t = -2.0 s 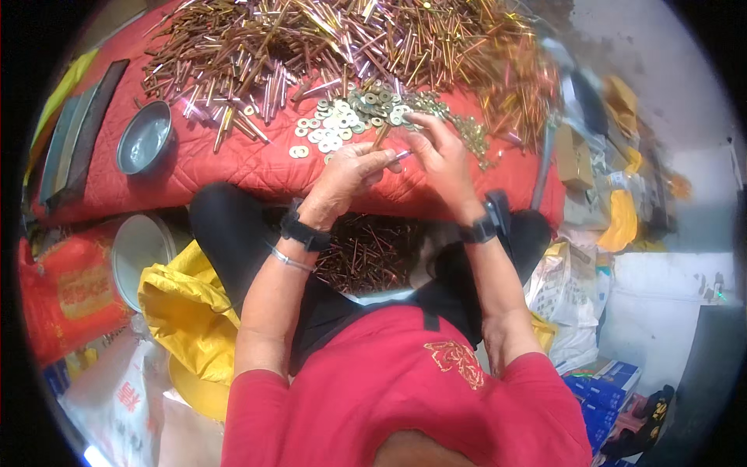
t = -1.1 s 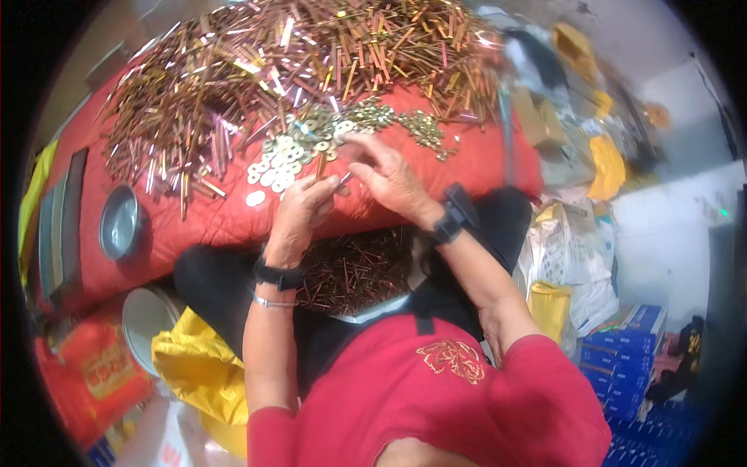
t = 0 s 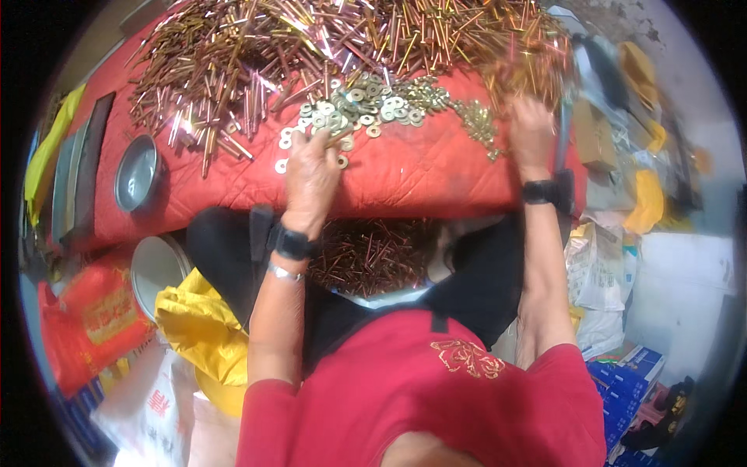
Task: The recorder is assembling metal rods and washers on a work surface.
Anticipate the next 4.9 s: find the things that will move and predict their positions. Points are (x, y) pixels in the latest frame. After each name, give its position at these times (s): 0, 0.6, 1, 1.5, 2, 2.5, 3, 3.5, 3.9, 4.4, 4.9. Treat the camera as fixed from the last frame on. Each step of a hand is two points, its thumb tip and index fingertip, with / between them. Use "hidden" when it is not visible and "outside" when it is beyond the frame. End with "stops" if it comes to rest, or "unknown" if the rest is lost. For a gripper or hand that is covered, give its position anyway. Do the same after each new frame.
copper-colored metal sleeve: hidden (283, 117) (310, 116) (326, 130) (367, 147) (364, 143) (373, 164) (334, 156) (333, 158) (374, 144) (392, 153)
brass-colored threaded rod: hidden (364, 148) (370, 141) (380, 132) (390, 141) (389, 139) (388, 165) hidden hidden hidden hidden
flat metal washer: hidden hidden hidden hidden hidden hidden hidden (351, 168) (361, 163) (376, 157) (387, 162)
left hand: (332, 147)/(335, 132) (286, 124)/(308, 124) (321, 123)/(330, 116) (328, 130)/(336, 120) (354, 150)/(365, 151) (351, 147)/(362, 149) (358, 157)/(360, 153) (313, 133)/(332, 136) (330, 135)/(346, 138) (366, 151)/(374, 157) (380, 156)/(385, 166)
right hand: (516, 110)/(508, 102) (374, 151)/(375, 145) (386, 144)/(389, 141) (395, 140)/(391, 126) (402, 145)/(394, 130) (406, 145)/(397, 131) (398, 170)/(389, 164) (438, 122)/(437, 115) (468, 129)/(468, 127) (421, 132)/(409, 123) (408, 142)/(401, 137)

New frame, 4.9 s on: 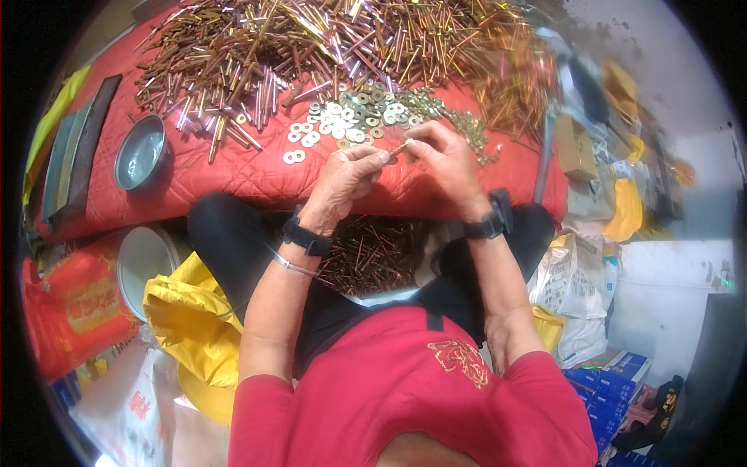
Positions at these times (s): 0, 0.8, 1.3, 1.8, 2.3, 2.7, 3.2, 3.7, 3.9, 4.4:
brass-colored threaded rod: hidden hidden hidden hidden hidden hidden hidden (454, 137) (433, 141) (397, 124)
left hand: (386, 154)/(389, 164) (386, 159)/(388, 167) (385, 158)/(387, 167) (386, 158)/(387, 169) (381, 160)/(384, 171) (384, 167)/(388, 177) (281, 99)/(266, 100) (270, 96)/(259, 92) (291, 85)/(273, 78) (304, 96)/(310, 98)
right hand: (411, 143)/(405, 138) (403, 137)/(399, 116) (414, 134)/(416, 109) (408, 144)/(408, 115) (399, 148)/(404, 120) (403, 154)/(394, 137) (491, 131)/(490, 122) (467, 141)/(469, 137) (432, 156)/(434, 142) (402, 129)/(398, 115)

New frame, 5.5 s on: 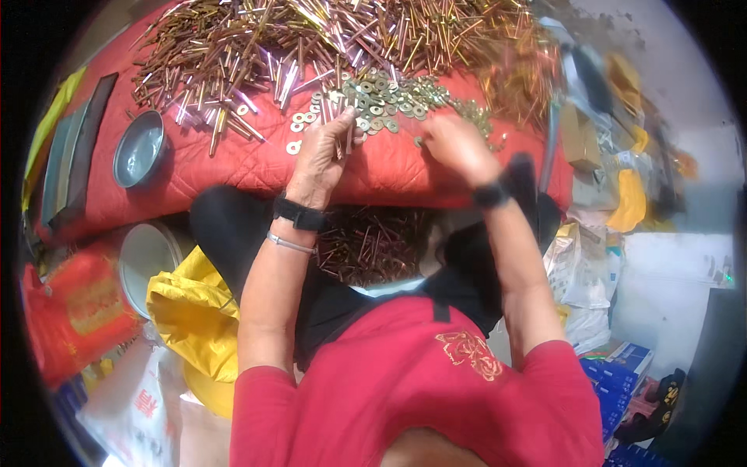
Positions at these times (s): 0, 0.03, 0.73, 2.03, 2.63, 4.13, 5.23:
bunch of copper-colored sleeves: (335, 123) (334, 124) (333, 132) (336, 134) (361, 126) (371, 133) (371, 131)
copper-colored metal sleeve: hidden hidden (363, 125) (336, 143) (391, 129) (407, 145) (403, 142)
flat metal washer: (419, 142) (416, 141) (390, 138) hidden (389, 139) (396, 156) (397, 153)
left hand: (346, 112)/(350, 110) (347, 112)/(352, 109) (346, 115)/(356, 111) (336, 121)/(348, 124) (381, 133)/(388, 138) (396, 147)/(393, 155) (394, 143)/(393, 151)
right hand: (425, 136)/(428, 138) (424, 134)/(427, 135) (402, 142)/(396, 134) (459, 126)/(459, 125) (414, 123)/(405, 111) (425, 124)/(418, 144) (413, 127)/(415, 135)

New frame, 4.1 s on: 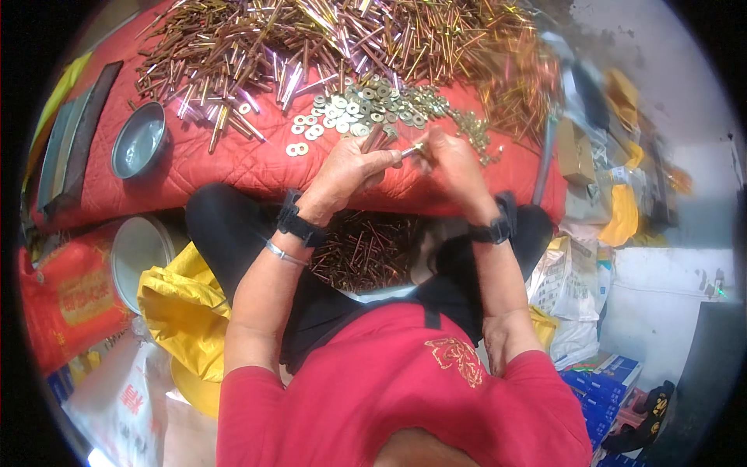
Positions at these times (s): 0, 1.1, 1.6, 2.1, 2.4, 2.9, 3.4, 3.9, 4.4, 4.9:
bunch of copper-colored sleeves: (373, 139) (373, 137) (374, 139) (375, 141) (376, 142) (370, 142) (383, 162) (358, 128) (348, 129) (343, 141)
right hand: (427, 133)/(418, 152) (415, 136)/(416, 143) (417, 134)/(412, 120) (416, 139)/(415, 115) (413, 141)/(412, 119) (416, 136)/(409, 124) (477, 140)/(478, 134) (502, 127)/(503, 122) (424, 158)/(422, 149) (420, 147)/(421, 150)

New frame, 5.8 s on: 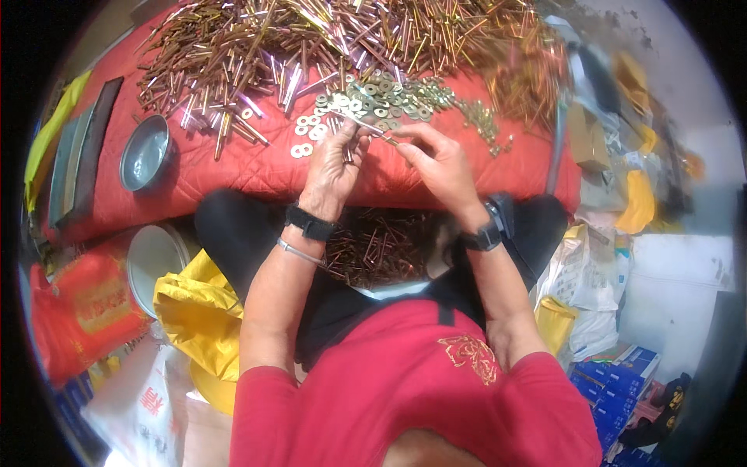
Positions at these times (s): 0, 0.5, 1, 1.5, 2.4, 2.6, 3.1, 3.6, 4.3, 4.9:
bunch of copper-colored sleeves: (342, 138) (338, 136) (348, 138) (357, 136) (374, 132) (373, 130) (375, 133) (379, 137) (379, 136) (376, 143)
brass-colored threaded rod: (389, 139) (380, 140) hidden hidden hidden hidden hidden hidden (368, 167) (373, 171)
copper-colored metal sleeve: (364, 125) (366, 131) (351, 143) (376, 136) (414, 134) (415, 136) (415, 146) (419, 152) (415, 153) (410, 158)
flat metal washer: (390, 140) (391, 143) (391, 145) (392, 147) (401, 150) (401, 150) (399, 159) (399, 162) (400, 166) (396, 171)
left hand: (348, 119)/(351, 116) (353, 124)/(351, 119) (349, 124)/(357, 126) (385, 132)/(386, 128) (396, 139)/(399, 147) (397, 139)/(399, 150) (397, 146)/(398, 158) (406, 149)/(401, 159) (396, 147)/(397, 165) (388, 152)/(394, 164)
right hand: (401, 148)/(395, 134) (391, 112)/(392, 97) (470, 127)/(468, 123) (455, 136)/(456, 129) (431, 129)/(432, 114) (432, 130)/(433, 115) (434, 143)/(428, 122) (436, 137)/(427, 128) (435, 150)/(437, 144) (429, 153)/(430, 146)

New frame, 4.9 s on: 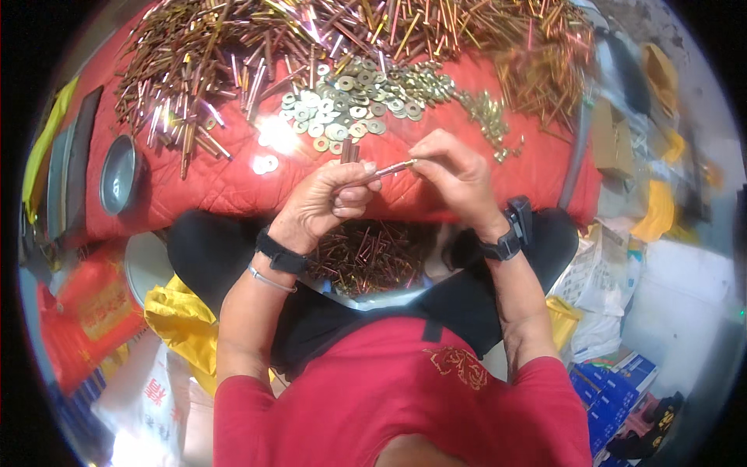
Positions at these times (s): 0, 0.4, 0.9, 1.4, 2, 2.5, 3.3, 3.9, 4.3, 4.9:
small brass nut: (412, 162) (424, 172) (411, 154) (412, 153) (414, 153) (423, 156) hidden hidden hidden hidden
left hand: (365, 161)/(372, 176) (381, 172)/(383, 186) (369, 159)/(368, 175) (381, 175)/(374, 182) (373, 160)/(370, 173) (380, 162)/(375, 177) (382, 165)/(378, 178) (379, 164)/(373, 177) (377, 168)/(374, 181) (344, 136)/(351, 126)
right hand: (414, 164)/(416, 156) (416, 164)/(411, 156) (416, 159)/(415, 149) (420, 170)/(429, 178) (427, 141)/(427, 109) (427, 148)/(420, 126) (414, 158)/(410, 126) (416, 158)/(407, 143) (416, 157)/(419, 157) (546, 130)/(543, 125)

